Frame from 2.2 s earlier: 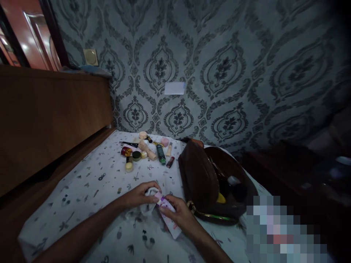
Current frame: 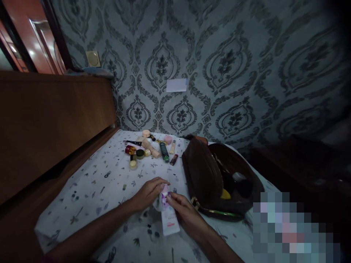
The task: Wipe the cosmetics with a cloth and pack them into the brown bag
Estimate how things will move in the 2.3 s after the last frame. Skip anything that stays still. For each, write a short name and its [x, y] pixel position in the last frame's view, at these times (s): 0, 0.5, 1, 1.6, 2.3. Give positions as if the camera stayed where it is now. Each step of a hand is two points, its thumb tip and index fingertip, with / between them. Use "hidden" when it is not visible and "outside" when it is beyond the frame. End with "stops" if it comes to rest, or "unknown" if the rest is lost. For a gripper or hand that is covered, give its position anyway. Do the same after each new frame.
pink and white cosmetic tube: [168, 211] [172, 197] [178, 198] [230, 233] [332, 211]
white wiping cloth: [157, 202] [165, 203] [169, 206] hidden hidden
left hand: [165, 184]/[171, 187] [174, 198]/[174, 202] [179, 207]/[160, 210] unknown
right hand: [166, 197]/[165, 201] [172, 194]/[174, 193] [188, 199]/[188, 191] outside/[236, 232] outside

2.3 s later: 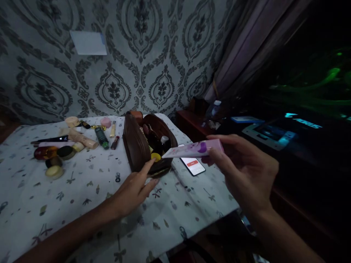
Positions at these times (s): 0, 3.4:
pink and white cosmetic tube: [195, 150] [164, 154]
left hand: [157, 178]/[156, 159] outside
right hand: [205, 147]/[205, 141] [89, 188]/[85, 185]

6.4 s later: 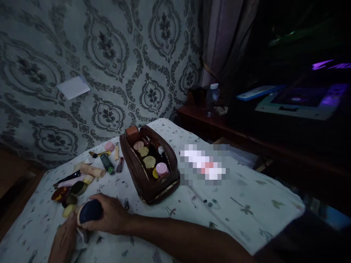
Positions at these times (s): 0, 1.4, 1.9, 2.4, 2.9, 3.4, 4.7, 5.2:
white wiping cloth: [81, 234] [82, 213] [97, 204] [90, 224] [85, 232] [81, 240] [73, 249] [70, 260]
peach jar with dark blue lid: [89, 213] [99, 205] [107, 206] [95, 206] [93, 209] [92, 208] [87, 211] [91, 211]
left hand: [78, 209]/[84, 206] [83, 209]/[91, 202] [96, 215]/[100, 203] [85, 237]/[91, 224] [98, 210]/[89, 209] [85, 211]/[78, 231] [76, 205]/[89, 213] [82, 205]/[89, 225]
right hand: [80, 231]/[87, 199] [96, 218]/[98, 196] [100, 216]/[97, 205] [100, 215]/[98, 206] [96, 221]/[97, 206] [91, 221]/[93, 196] [84, 226]/[88, 202] [95, 216]/[80, 208]

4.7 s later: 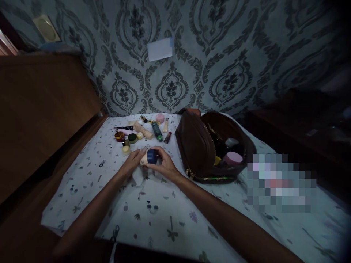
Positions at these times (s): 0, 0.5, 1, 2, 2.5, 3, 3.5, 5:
white wiping cloth: [138, 174] [133, 178] [132, 173] hidden hidden hidden hidden hidden
peach jar with dark blue lid: [150, 156] [150, 158] [146, 160] [151, 161] [166, 158] [250, 127] [238, 117] hidden
left hand: [146, 148]/[149, 158] [146, 151]/[145, 166] [140, 147]/[139, 153] [145, 156]/[151, 153] [160, 160]/[156, 158] [196, 150]/[210, 143] [195, 152]/[208, 144] [194, 152]/[211, 145]
right hand: [147, 164]/[150, 151] [151, 163]/[145, 152] [144, 168]/[145, 151] [145, 168]/[148, 153] [157, 171]/[161, 146] [240, 135]/[251, 107] [232, 119]/[238, 106] [198, 126]/[199, 117]

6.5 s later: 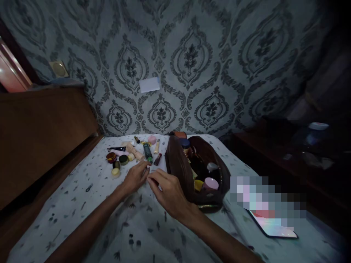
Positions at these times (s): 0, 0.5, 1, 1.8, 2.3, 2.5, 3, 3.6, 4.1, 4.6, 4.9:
white wiping cloth: hidden hidden hidden [128, 191] [132, 181] [134, 177] [128, 190] [131, 184] [134, 178] [128, 189] [126, 181]
cream tube with white cap: [125, 144] hidden hidden [148, 177] [150, 185] [149, 187] [144, 186] [151, 180] [151, 184] [144, 192] [146, 185]
left hand: [148, 170]/[151, 167] [128, 143]/[128, 141] [137, 142]/[135, 140] [139, 171]/[141, 169] [133, 179]/[139, 170] [134, 178]/[138, 172] [132, 171]/[131, 177] [133, 174]/[128, 177] [136, 181]/[132, 177] [132, 175]/[134, 168] [132, 174]/[135, 169]
right hand: [149, 178]/[146, 183] [142, 185]/[138, 184] [143, 186]/[138, 187] [138, 186]/[140, 175] [140, 192]/[140, 180] [140, 195]/[139, 180] [138, 196]/[137, 180] [139, 187]/[141, 178] [139, 190]/[141, 176] [142, 197]/[135, 182] [139, 194]/[139, 177]

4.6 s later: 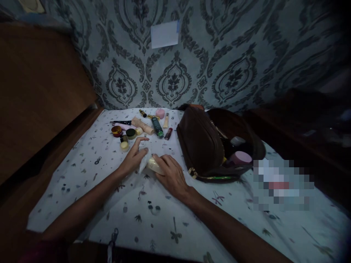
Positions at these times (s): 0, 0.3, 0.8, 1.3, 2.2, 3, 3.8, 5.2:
white wiping cloth: [144, 163] [143, 155] [148, 160] [149, 165] [152, 168] [149, 172] [132, 171] [131, 167]
cream tube with white cap: [154, 165] [156, 159] [161, 157] [156, 164] [153, 171] [155, 167] [147, 167] [146, 167]
left hand: [148, 149]/[149, 141] [150, 147]/[150, 143] [152, 149]/[151, 145] [150, 155]/[156, 148] [148, 165]/[161, 166] [144, 172]/[158, 167] [126, 178]/[135, 178] [124, 171]/[135, 163]
right hand: [158, 170]/[150, 156] [156, 167]/[155, 151] [159, 157]/[156, 154] [154, 166]/[157, 152] [164, 159]/[158, 151] [162, 169]/[153, 155] [157, 174]/[153, 166] [155, 172]/[150, 162]

